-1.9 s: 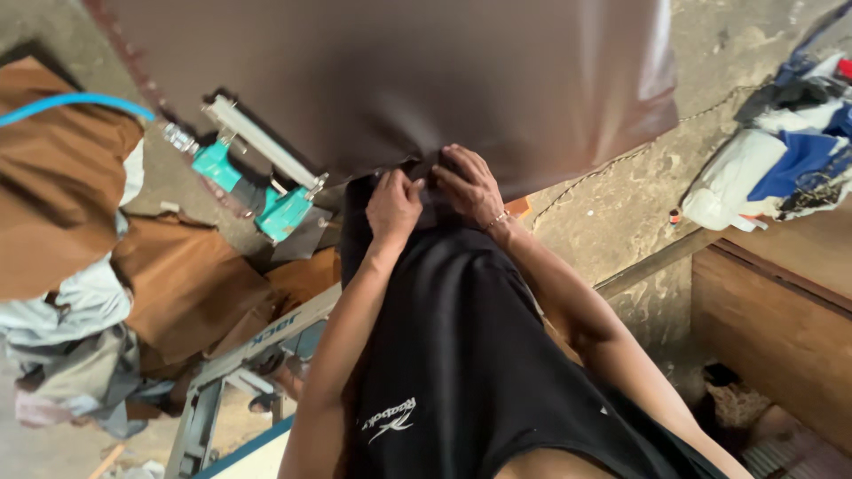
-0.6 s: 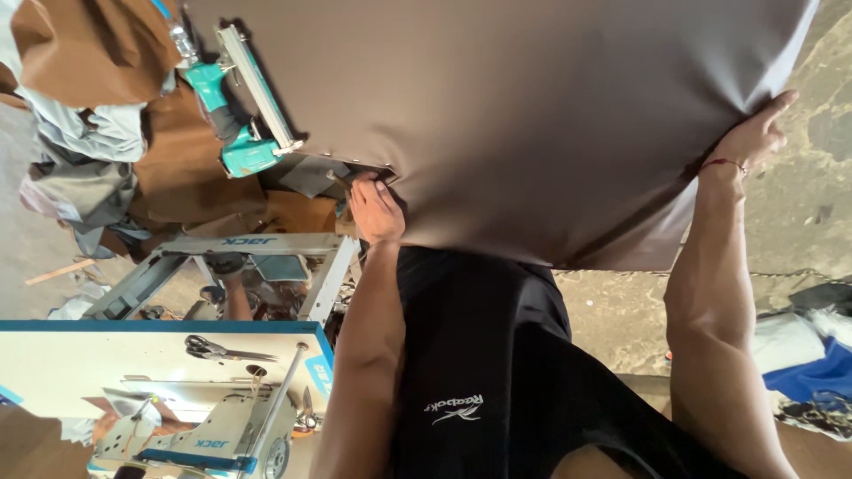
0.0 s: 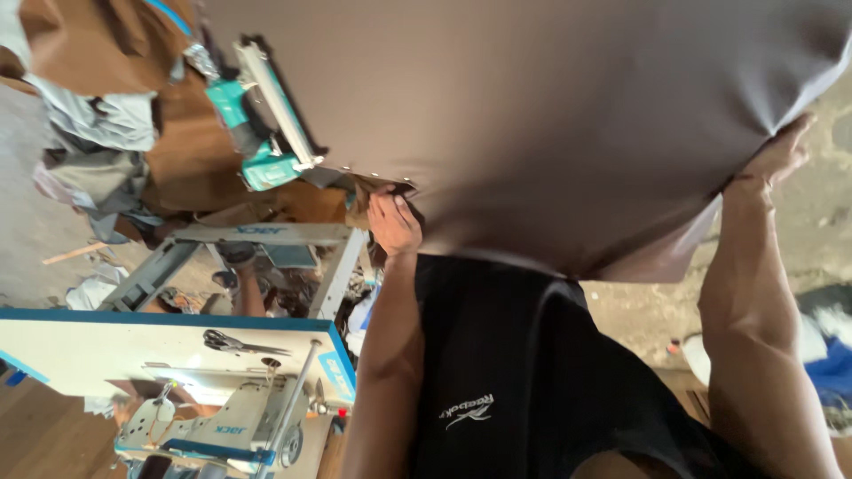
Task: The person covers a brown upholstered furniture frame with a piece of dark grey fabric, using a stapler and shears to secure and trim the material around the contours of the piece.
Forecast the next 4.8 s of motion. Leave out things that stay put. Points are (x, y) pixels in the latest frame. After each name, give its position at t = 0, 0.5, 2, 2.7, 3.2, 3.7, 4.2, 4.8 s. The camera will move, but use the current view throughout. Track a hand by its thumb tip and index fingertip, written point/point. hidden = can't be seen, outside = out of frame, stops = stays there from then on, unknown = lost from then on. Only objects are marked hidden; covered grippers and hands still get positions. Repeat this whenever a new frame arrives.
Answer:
dark grey-brown upholstery fabric sheet: (532, 126) (540, 102) (492, 51) (482, 13) (393, 97) (378, 111) (390, 103) (386, 98)
left hand: (397, 194)/(392, 188) (397, 197)/(388, 185) (401, 196)/(395, 189) (395, 203)/(385, 191) (425, 241)/(403, 211) (426, 229)/(418, 201) (433, 226)/(427, 189) (430, 223)/(454, 194)
right hand: (824, 106)/(783, 87) (824, 99)/(802, 81) (663, 129)/(653, 126) (664, 122)/(662, 120) (463, 184)/(463, 171) (419, 209)/(421, 200) (426, 214)/(427, 203) (440, 214)/(429, 203)

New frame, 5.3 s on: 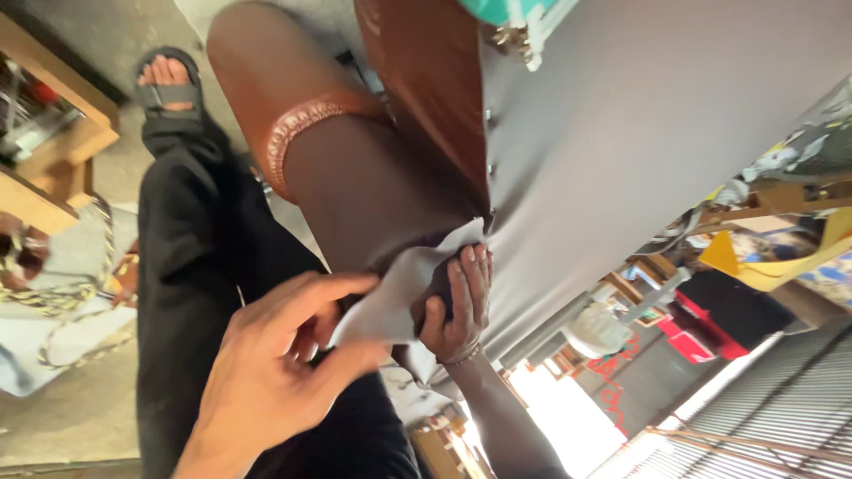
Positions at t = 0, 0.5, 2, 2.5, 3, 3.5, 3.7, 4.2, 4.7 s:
black-handled shears: hidden hidden hidden (251, 196) (561, 404) (375, 244) (312, 255) (345, 232) (407, 267)
dark grey-brown upholstery fabric sheet: (612, 153) (796, 236) (651, 305) (642, 326) (632, 310) (615, 307) (585, 290) (579, 264) (552, 263)
left hand: (365, 345)/(360, 289) (426, 339)/(429, 313) unknown
right hand: (438, 296)/(457, 262) (440, 291)/(493, 253) (449, 314)/(492, 280) (544, 326)/(518, 289) (542, 409)/(531, 415) (506, 333)/(523, 299) (469, 314)/(501, 294) (479, 313)/(511, 303) (461, 303)/(490, 292)

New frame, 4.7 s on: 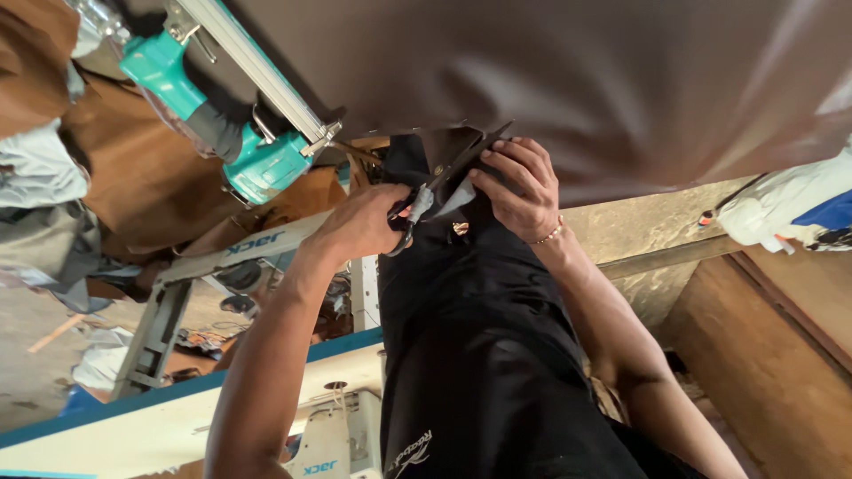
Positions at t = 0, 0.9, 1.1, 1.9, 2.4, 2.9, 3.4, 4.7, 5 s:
black-handled shears: (442, 180) (446, 178) (447, 176) (447, 176) (396, 231) (649, 103) (584, 149) stops
dark grey-brown upholstery fabric sheet: (532, 80) (531, 81) (530, 86) (532, 93) (545, 84) (555, 54) (521, 52) stops
left hand: (401, 227)/(403, 209) (414, 232)/(413, 214) (415, 231)/(416, 211) (414, 231)/(417, 211) (391, 286)/(389, 259) (499, 215)/(510, 200) (458, 146)/(470, 122) (474, 151)/(470, 129) (472, 140)/(473, 120)
right hand: (488, 174)/(473, 170) (484, 165)/(470, 162) (483, 167)/(470, 161) (484, 166)/(470, 161) (498, 160)/(488, 143) (649, 145)/(657, 103) (554, 181)/(552, 154) (498, 128)/(499, 112) (497, 132)/(500, 108)

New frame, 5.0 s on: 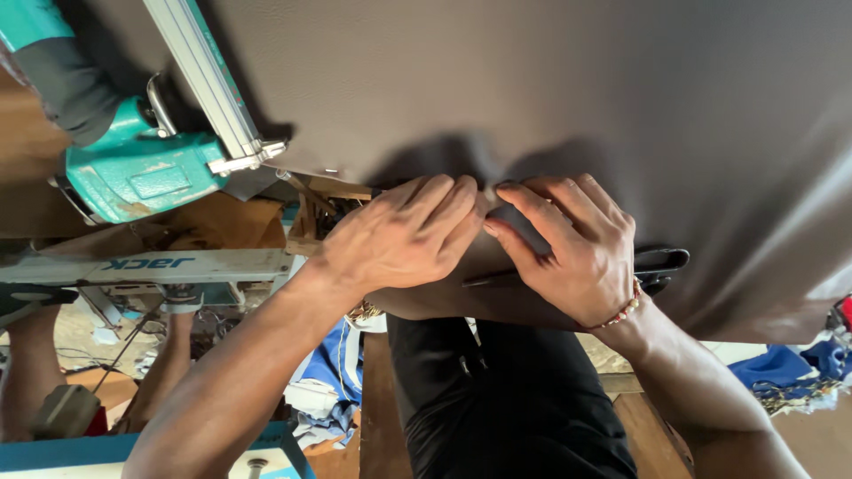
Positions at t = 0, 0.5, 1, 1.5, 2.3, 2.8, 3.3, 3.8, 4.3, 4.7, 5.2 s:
teal pneumatic staple gun: (126, 93) (126, 93) (126, 93) (126, 93) (126, 93) (119, 48) (355, 315) (436, 296) (420, 309) (437, 302) (216, 120)
dark grey-brown upholstery fabric sheet: (532, 133) (536, 132) (527, 128) (532, 128) (561, 102) (535, 95) (492, 95) (461, 99) (465, 99) (478, 92) (487, 93)
left hand: (458, 218)/(466, 192) (450, 220)/(455, 205) (441, 216)/(453, 198) (450, 202)/(457, 189) (473, 202)/(463, 165) (28, 104)/(104, 64) (395, 348)/(379, 330) (454, 324)/(460, 316) (458, 337)/(439, 331) (456, 336)/(450, 314) (265, 188)/(172, 98)
right hand: (492, 218)/(506, 188) (494, 208)/(495, 199) (494, 208)/(492, 205) (493, 209)/(478, 208) (521, 223)/(487, 207) (535, 208)/(499, 192) (539, 205)/(508, 185) (533, 207)/(507, 191) (528, 211)/(509, 193) (540, 206)/(514, 185) (556, 210)/(524, 187)

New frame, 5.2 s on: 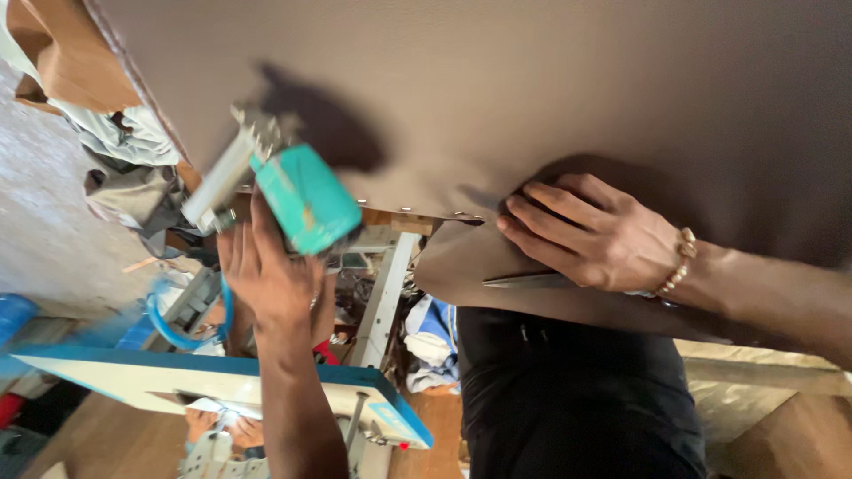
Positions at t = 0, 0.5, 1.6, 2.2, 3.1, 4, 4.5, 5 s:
dark grey-brown upholstery fabric sheet: (493, 120) (498, 142) (483, 136) (481, 138) (477, 138) (509, 123) (494, 131) (511, 133)
left hand: (314, 226)/(252, 180) (405, 263)/(389, 242) (459, 255)/(447, 235) (441, 249)/(432, 240) (445, 251)/(430, 235) (466, 230)/(455, 232) (460, 239)/(456, 228) (461, 246)/(448, 239)
right hand: (543, 233)/(505, 216) (518, 240)/(473, 234) (486, 221)/(475, 211) (481, 231)/(467, 227) (477, 227)/(464, 225) (489, 233)/(474, 228) (502, 232)/(473, 226) (513, 248)/(480, 230)

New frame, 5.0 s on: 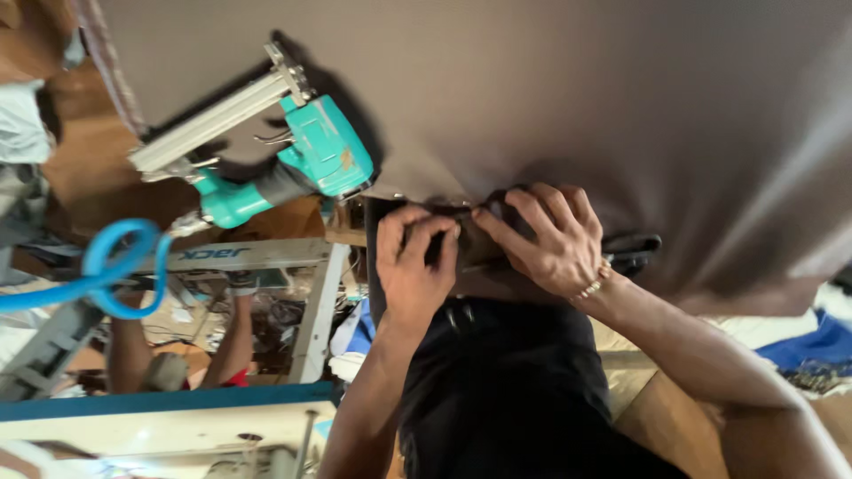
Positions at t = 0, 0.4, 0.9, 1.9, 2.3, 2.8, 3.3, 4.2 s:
teal pneumatic staple gun: (264, 153) (264, 153) (264, 153) (438, 203) (430, 190) (421, 154) (420, 214) (408, 204)
dark grey-brown upholstery fabric sheet: (506, 126) (498, 94) (488, 54) (665, 25) (648, 71) (652, 84) (665, 92) (638, 108)
left hand: (454, 229)/(445, 222) (454, 228)/(435, 221) (348, 222)/(324, 165) (426, 214)/(456, 205) (416, 203)/(440, 192) (403, 198)/(398, 161) (408, 230)/(431, 217) (392, 221)/(407, 207)
right hand: (504, 229)/(479, 211) (468, 247)/(484, 220) (424, 248)/(477, 226) (396, 231)/(460, 227) (404, 227)/(459, 225) (398, 234)/(455, 233) (392, 244)/(444, 245) (389, 238)/(434, 234)

